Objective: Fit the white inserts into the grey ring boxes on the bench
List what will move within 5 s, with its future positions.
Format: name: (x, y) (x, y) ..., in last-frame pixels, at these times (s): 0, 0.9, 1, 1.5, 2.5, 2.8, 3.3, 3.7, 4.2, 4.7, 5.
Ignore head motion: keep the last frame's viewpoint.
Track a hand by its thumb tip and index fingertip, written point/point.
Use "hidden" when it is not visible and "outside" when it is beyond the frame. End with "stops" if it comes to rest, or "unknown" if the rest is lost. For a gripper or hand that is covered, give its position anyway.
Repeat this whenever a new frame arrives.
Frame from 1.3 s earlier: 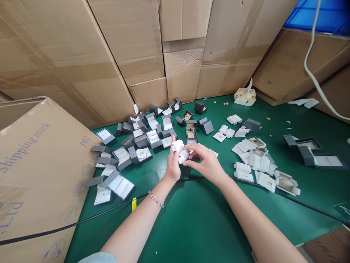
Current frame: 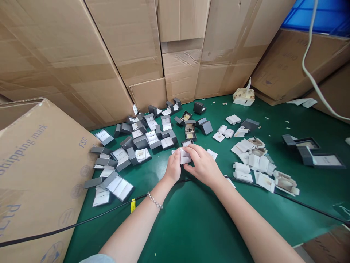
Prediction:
white ring cushion insert: (185, 156) (187, 156) (188, 154) (202, 142) (192, 149) (192, 148) (193, 148) (194, 150) (195, 150) (188, 151) (187, 151)
grey ring box: (188, 146) (188, 146) (188, 146) (191, 149) (190, 146) (191, 146) (192, 145) (195, 145) (197, 145) (189, 146) (188, 147)
left hand: (179, 149)/(189, 150) (182, 150)/(191, 152) (183, 151)/(192, 153) (194, 160)/(195, 160) (187, 157)/(190, 156) (187, 158)/(189, 150) (186, 158)/(190, 151) (190, 158)/(191, 150) (190, 159)/(193, 152) (182, 152)/(184, 151) (181, 152)/(184, 147)
right hand: (190, 162)/(182, 151) (191, 163)/(183, 153) (192, 161)/(186, 151) (200, 148)/(203, 139) (194, 154)/(189, 143) (194, 153)/(189, 143) (193, 153)/(189, 143) (194, 154)/(190, 144) (195, 153)/(192, 144) (187, 156)/(184, 145) (187, 155)/(183, 146)

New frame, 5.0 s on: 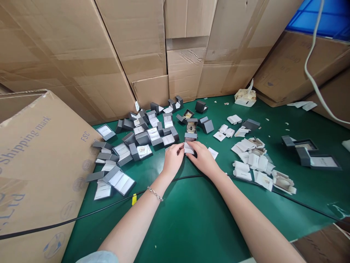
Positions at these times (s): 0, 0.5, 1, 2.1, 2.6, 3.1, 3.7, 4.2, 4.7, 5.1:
white ring cushion insert: (189, 148) (188, 149) (189, 150) (188, 155) (189, 155) (190, 157) (188, 155) (188, 155) (188, 156) (206, 142)
grey ring box: (190, 144) (190, 144) (190, 146) (189, 149) (190, 150) (191, 151) (189, 149) (189, 150) (189, 151) (209, 138)
left hand: (182, 150)/(186, 144) (182, 149)/(186, 146) (182, 151)/(186, 144) (184, 148)/(187, 149) (184, 149)/(185, 151) (185, 151)/(188, 152) (184, 148)/(183, 141) stops
right hand: (188, 153)/(185, 143) (189, 152)/(185, 144) (189, 153)/(185, 145) (190, 151)/(187, 150) (191, 151)/(190, 152) (192, 151)/(191, 154) (190, 150)/(193, 149) (188, 151)/(190, 152) (188, 150)/(190, 152) (206, 141)/(209, 143)

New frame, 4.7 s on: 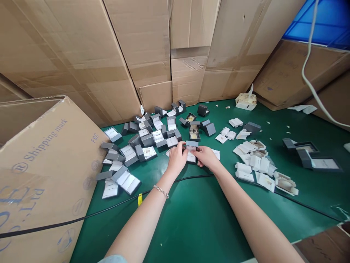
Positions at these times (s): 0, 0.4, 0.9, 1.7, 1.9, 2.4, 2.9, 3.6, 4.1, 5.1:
white ring cushion insert: (191, 157) (209, 144) (214, 120) stops
grey ring box: (192, 152) (212, 140) (217, 116) stops
grey ring box: (208, 128) (208, 128) (208, 128) (211, 132) (195, 143) (169, 139) (174, 140) (177, 142) (179, 144) (187, 141)
white paper slip: (168, 153) (168, 153) (168, 153) (168, 153) (168, 153) (177, 154) (187, 156) (186, 159) (186, 160) (187, 164)
left hand: (186, 150)/(186, 144) (186, 149)/(188, 145) (187, 152)/(191, 151) (188, 149)/(190, 142) (191, 150)/(191, 142) (170, 147)/(167, 138) (178, 146)/(173, 138) (180, 146)/(175, 138) (183, 147)/(178, 139) (191, 148)/(187, 140)
right hand: (191, 152)/(193, 153) (208, 143)/(211, 145) (218, 117)/(219, 117) (215, 131)/(209, 129) (200, 140)/(195, 136) (183, 154)/(178, 150) (191, 159)/(191, 160) (187, 161)/(189, 164) (183, 162)/(182, 166) (212, 143)/(210, 145)

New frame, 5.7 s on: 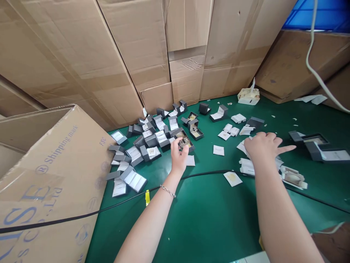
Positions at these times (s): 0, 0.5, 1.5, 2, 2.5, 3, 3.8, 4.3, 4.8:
grey ring box: (182, 141) (189, 142) (194, 143) (195, 145) (192, 146) (191, 148) (196, 153) (196, 154) (181, 145)
white lining strip: hidden (234, 129) (194, 146) (194, 147) (191, 148) (191, 148) (194, 152) (194, 153) (184, 148)
left hand: (186, 145)/(182, 139) (192, 148)/(190, 145) (198, 151)/(186, 142) (197, 151)/(187, 140) (194, 149)/(185, 137) (192, 151)/(182, 133) (195, 155)/(189, 135) (197, 156)/(196, 140) (188, 146)/(185, 140)
right hand: (252, 138)/(257, 134) (230, 130)/(229, 129) (201, 145)/(195, 145) (201, 146)/(195, 146) (195, 146)/(194, 148) (194, 147)/(198, 146) (195, 147)/(194, 147) (197, 149)/(195, 148) (199, 142)/(196, 136)

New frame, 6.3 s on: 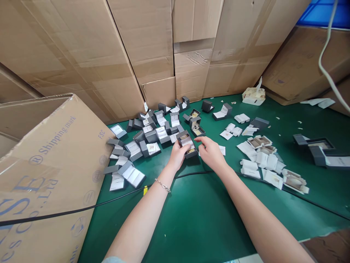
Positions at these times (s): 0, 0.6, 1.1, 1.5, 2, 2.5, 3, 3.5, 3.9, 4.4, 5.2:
grey ring box: (187, 144) (182, 145) (182, 143) (189, 143) (191, 143) (198, 148) (199, 148) (198, 148) (198, 149) (188, 145) (190, 143)
white lining strip: (188, 144) (184, 145) (183, 144) (189, 143) (191, 143) (199, 150) (199, 150) (199, 151) (194, 148) (189, 145) (191, 144)
white logo card insert: (223, 150) (221, 149) (220, 149) (214, 148) (208, 132) (195, 143) (197, 143) (196, 143) (197, 146) (185, 139) (186, 139)
white ring cushion insert: (230, 127) (230, 127) (230, 127) (230, 127) (230, 127) (230, 127) (230, 127) (230, 127) (230, 127) (231, 128) (234, 134)
left hand: (191, 144)/(188, 137) (186, 148)/(183, 141) (185, 147)/(183, 139) (190, 146)/(189, 136) (190, 144)/(191, 138) (195, 148)/(197, 143) (195, 148)/(197, 144) (196, 150)/(197, 142) (197, 154)/(198, 144) (191, 148)/(188, 137) (193, 147)/(187, 136)
right hand: (202, 145)/(193, 140) (207, 140)/(201, 137) (217, 151)/(221, 145) (213, 148)/(215, 147) (210, 135)/(209, 129) (201, 141)/(195, 141) (204, 140)/(199, 141) (203, 141)/(201, 141) (202, 144)/(200, 138) (226, 131)/(226, 128) (233, 138)/(235, 134)

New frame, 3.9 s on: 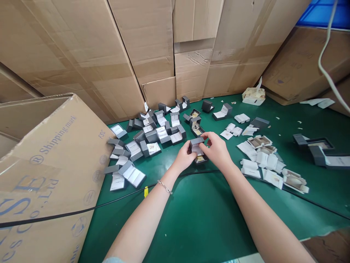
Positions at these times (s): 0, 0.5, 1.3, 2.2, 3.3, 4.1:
grey ring box: (199, 149) (188, 144) (190, 143) (186, 141) (192, 143) (192, 149)
white logo card insert: (197, 146) (186, 139) (186, 138) (185, 140) hidden hidden
white ring cushion insert: (230, 127) (231, 128) (234, 134) (193, 144) (203, 134) (193, 144)
left hand: (197, 154)/(199, 144) (192, 147)/(189, 137) (193, 146)/(187, 136) (189, 144)/(183, 135) (190, 144)/(182, 132) (197, 150)/(193, 136)
right hand: (202, 144)/(200, 137) (227, 131)/(226, 128) (233, 138)/(235, 133) (190, 146)/(189, 138) (204, 134)/(202, 128) (195, 141)/(189, 140)

